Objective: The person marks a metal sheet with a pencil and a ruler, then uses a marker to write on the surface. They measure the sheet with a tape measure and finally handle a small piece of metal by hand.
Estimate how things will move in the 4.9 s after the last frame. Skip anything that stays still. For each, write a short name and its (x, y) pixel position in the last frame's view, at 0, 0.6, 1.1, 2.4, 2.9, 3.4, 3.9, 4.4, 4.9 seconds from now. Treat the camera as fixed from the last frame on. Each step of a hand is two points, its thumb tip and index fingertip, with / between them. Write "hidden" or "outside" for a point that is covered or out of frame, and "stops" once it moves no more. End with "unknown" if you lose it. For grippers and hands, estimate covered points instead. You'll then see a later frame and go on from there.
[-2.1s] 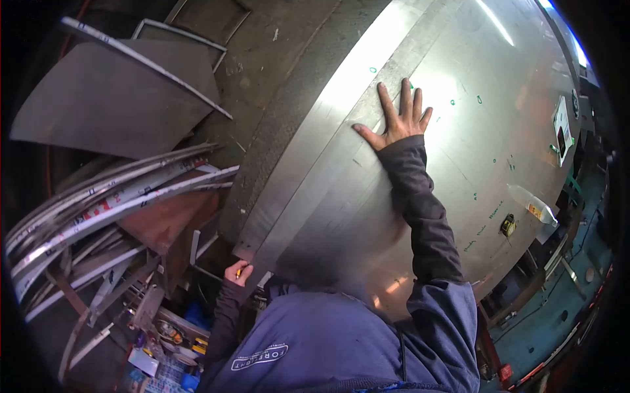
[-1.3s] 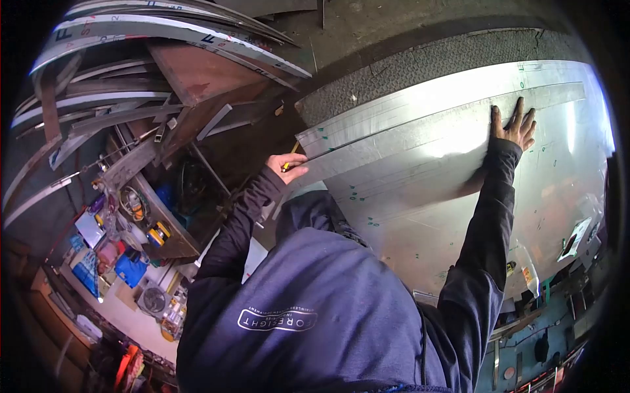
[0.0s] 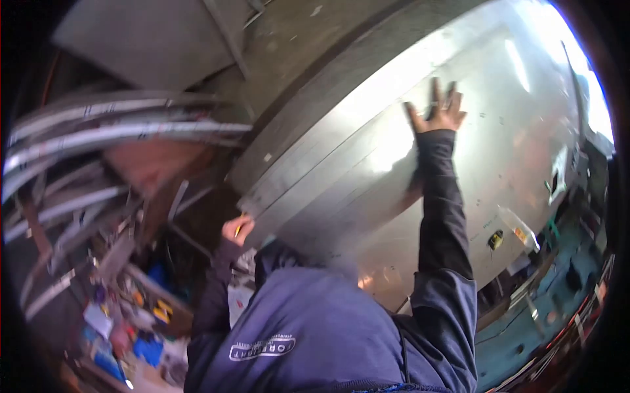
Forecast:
yellow pencil: (237, 231) (234, 229) (235, 229) (239, 226) (249, 218) (324, 172) (344, 153) (230, 229) (234, 222)
long steel ruler: (359, 140) (388, 115) (384, 120) (349, 149) (360, 144) (378, 129) (396, 113) (353, 142) (332, 151)
left hand: (253, 226)/(250, 221) (249, 227)/(246, 225) (250, 227)/(247, 226) (253, 223)/(252, 217) (248, 224)/(248, 206) (325, 173)/(331, 163) (342, 155)/(342, 154) (239, 230)/(237, 224) (244, 218)/(243, 212)
right hand: (406, 106)/(436, 80) (403, 111)/(435, 82) (400, 112)/(434, 81) (398, 117)/(432, 75) (397, 124)/(436, 78) unknown

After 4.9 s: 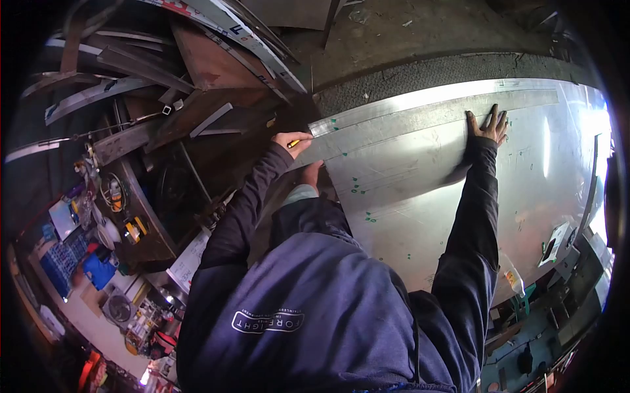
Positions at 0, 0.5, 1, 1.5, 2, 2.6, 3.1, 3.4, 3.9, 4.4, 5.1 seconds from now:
yellow pencil: (294, 142) (294, 141) (293, 140) (289, 139) (289, 140) (293, 139) (295, 133) (360, 91) (450, 100) (401, 114) (289, 141)
long steel ruler: (418, 120) (421, 118) (446, 112) (450, 106) (435, 111) (423, 115) (427, 114) (446, 110) (458, 109) (438, 113) (434, 112)
left hand: (308, 142)/(308, 138) (309, 141)/(309, 137) (307, 142)/(305, 138) (302, 144)/(300, 141) (304, 144)/(302, 140) (306, 142)/(304, 138) (304, 135)/(306, 131) (368, 88)/(367, 90) (457, 100)/(458, 97) (409, 116)/(409, 114) (305, 142)/(304, 137)

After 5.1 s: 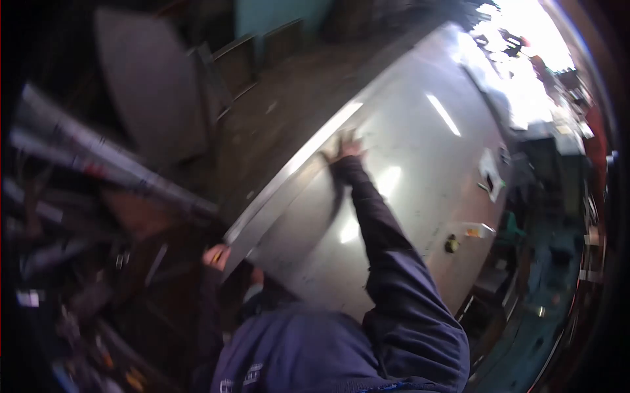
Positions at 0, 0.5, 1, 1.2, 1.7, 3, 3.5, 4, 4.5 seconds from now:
yellow pencil: (217, 256) (213, 248) (212, 248) (211, 249) (209, 248) (210, 249) (210, 247) (210, 246) (222, 188)
long steel ruler: (303, 175) (288, 183) (293, 183) (296, 174) (299, 172) (294, 182) (297, 172) (297, 170) (304, 164)
left hand: (228, 251)/(226, 248) (224, 244)/(223, 241) (224, 243)/(222, 241) (223, 244)/(222, 243) (222, 246)/(220, 245) (222, 247)/(220, 245) (223, 246)/(220, 244) (223, 246)/(220, 242) (223, 182)/(225, 181)

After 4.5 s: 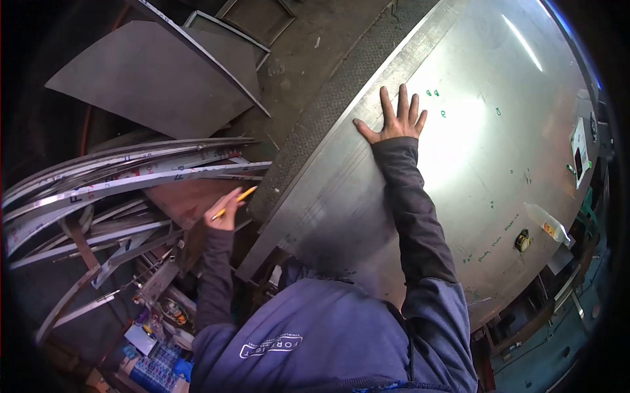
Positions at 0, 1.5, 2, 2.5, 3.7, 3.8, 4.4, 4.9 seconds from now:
yellow pencil: (234, 202) (363, 70) (363, 69) (277, 194) (319, 316) (306, 311) (351, 297) (381, 326)
long steel ruler: (337, 147) (347, 130) (343, 135) (334, 148) (429, 208) (440, 224) (484, 246) (511, 219)
left hand: (232, 198)/(238, 189) (372, 65)/(374, 64) (374, 63)/(372, 64) (285, 192)/(287, 189) (324, 321)/(329, 314) (312, 318)/(314, 308) (343, 303)/(348, 294) (373, 332)/(376, 324)
right hand: (356, 125)/(383, 89) (358, 125)/(386, 90) (357, 125)/(385, 88) (357, 124)/(383, 90) (369, 299)/(367, 288) (380, 312)/(380, 302) (436, 327)/(434, 324) (465, 306)/(469, 298)

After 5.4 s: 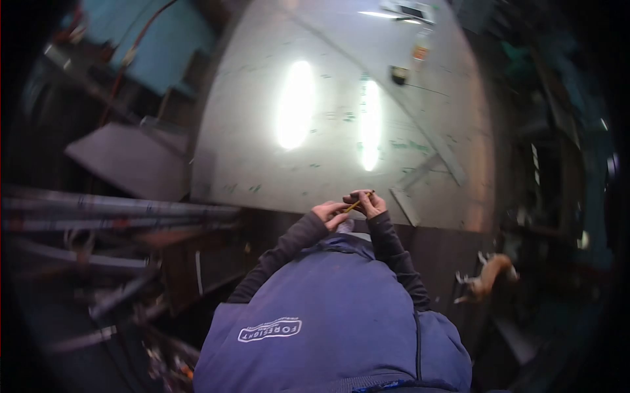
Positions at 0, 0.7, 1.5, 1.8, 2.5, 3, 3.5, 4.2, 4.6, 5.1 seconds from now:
yellow pencil: (356, 203) (403, 258) hidden hidden (428, 218) (328, 223) (302, 209) (252, 234) (228, 245) (223, 249)
left hand: (345, 215)/(347, 206) (346, 213)/(348, 211) (488, 245)/(468, 258) (486, 244)/(482, 252) (409, 246)/(412, 242) (306, 236)/(305, 224) (280, 219)/(275, 212) (215, 220)/(211, 213) (208, 236)/(209, 231) (212, 228)/(217, 224)
right hand: (362, 193)/(354, 192) (412, 237)/(412, 235) (459, 228)/(443, 223) (478, 215)/(464, 216) (421, 214)/(419, 212) (320, 224)/(318, 227) (297, 199)/(293, 210) (235, 204)/(234, 218) (239, 236)/(226, 239) (227, 239)/(228, 231)

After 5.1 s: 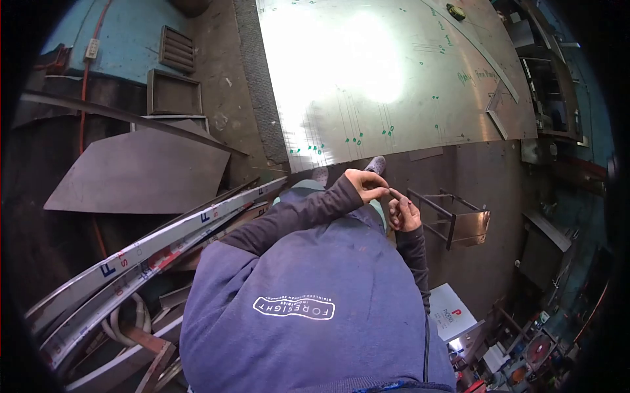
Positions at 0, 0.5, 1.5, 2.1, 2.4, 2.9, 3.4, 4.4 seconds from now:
yellow pencil: (398, 213) (393, 219) (410, 209) (454, 224) (487, 220) (485, 249) (533, 225) (554, 122)
left hand: (385, 193)/(386, 186) (380, 196)/(380, 194) (386, 195)/(384, 193) (426, 176)/(424, 173) (473, 159)/(472, 156) (518, 155)/(516, 154) (541, 120)/(539, 118) (536, 116)/(533, 111)
right hand: (404, 199)/(391, 190) (394, 204)/(386, 194) (398, 207)/(401, 202) (451, 207)/(452, 206) (484, 212)/(485, 210) (493, 242)/(492, 236) (536, 216)/(535, 216) (553, 118)/(552, 118)

